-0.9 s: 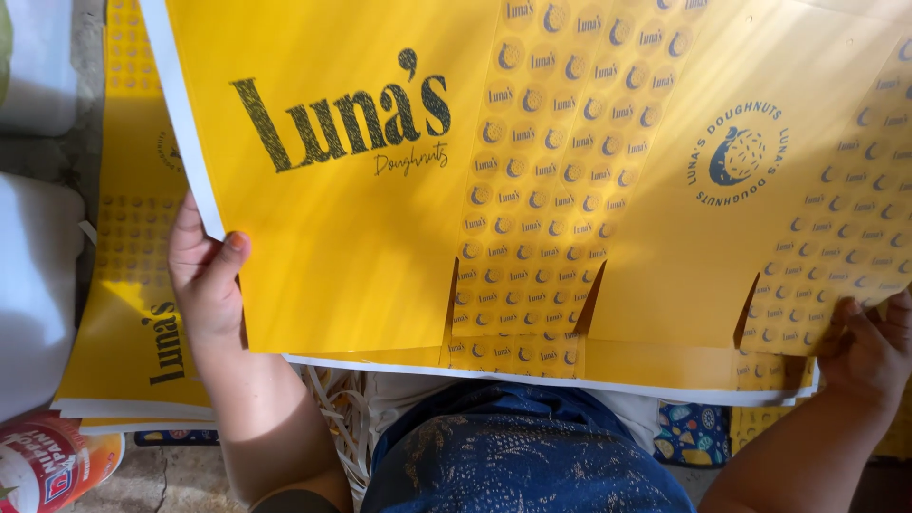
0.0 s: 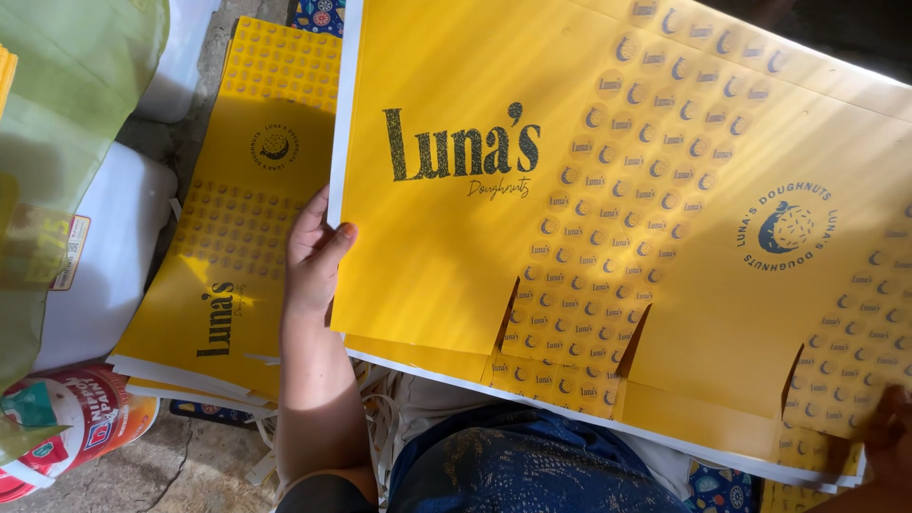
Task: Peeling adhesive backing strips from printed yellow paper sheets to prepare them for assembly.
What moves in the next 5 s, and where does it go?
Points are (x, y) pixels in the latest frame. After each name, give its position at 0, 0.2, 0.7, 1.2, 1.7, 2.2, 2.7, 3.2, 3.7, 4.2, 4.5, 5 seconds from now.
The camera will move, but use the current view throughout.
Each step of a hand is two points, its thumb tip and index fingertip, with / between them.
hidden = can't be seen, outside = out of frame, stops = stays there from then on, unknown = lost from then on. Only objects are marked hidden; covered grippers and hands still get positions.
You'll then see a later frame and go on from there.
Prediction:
yellow Luna's printed sheet: (663, 221) (656, 250) (637, 259) (800, 233) outside outside outside outside (843, 130) stops
stack of yellow Luna's printed sheets: (627, 406) (626, 412) (617, 257) stops
left hand: (352, 228)/(336, 185) (372, 228)/(356, 193) (353, 285)/(340, 212) (534, 120)/(545, 83) outside (861, 190)/(870, 170) (888, 223)/(884, 210) outside (507, 34)/outside (419, 141)/(379, 102) (418, 139)/(368, 99) (409, 107)/(385, 40)
right hand: (894, 387)/(897, 377) (892, 398)/(910, 387) (905, 408)/outside outside outside (834, 507)/outside outside outside (890, 498)/(900, 505) (765, 251)/(778, 228) (743, 261)/(762, 227) (744, 254)/(763, 225)

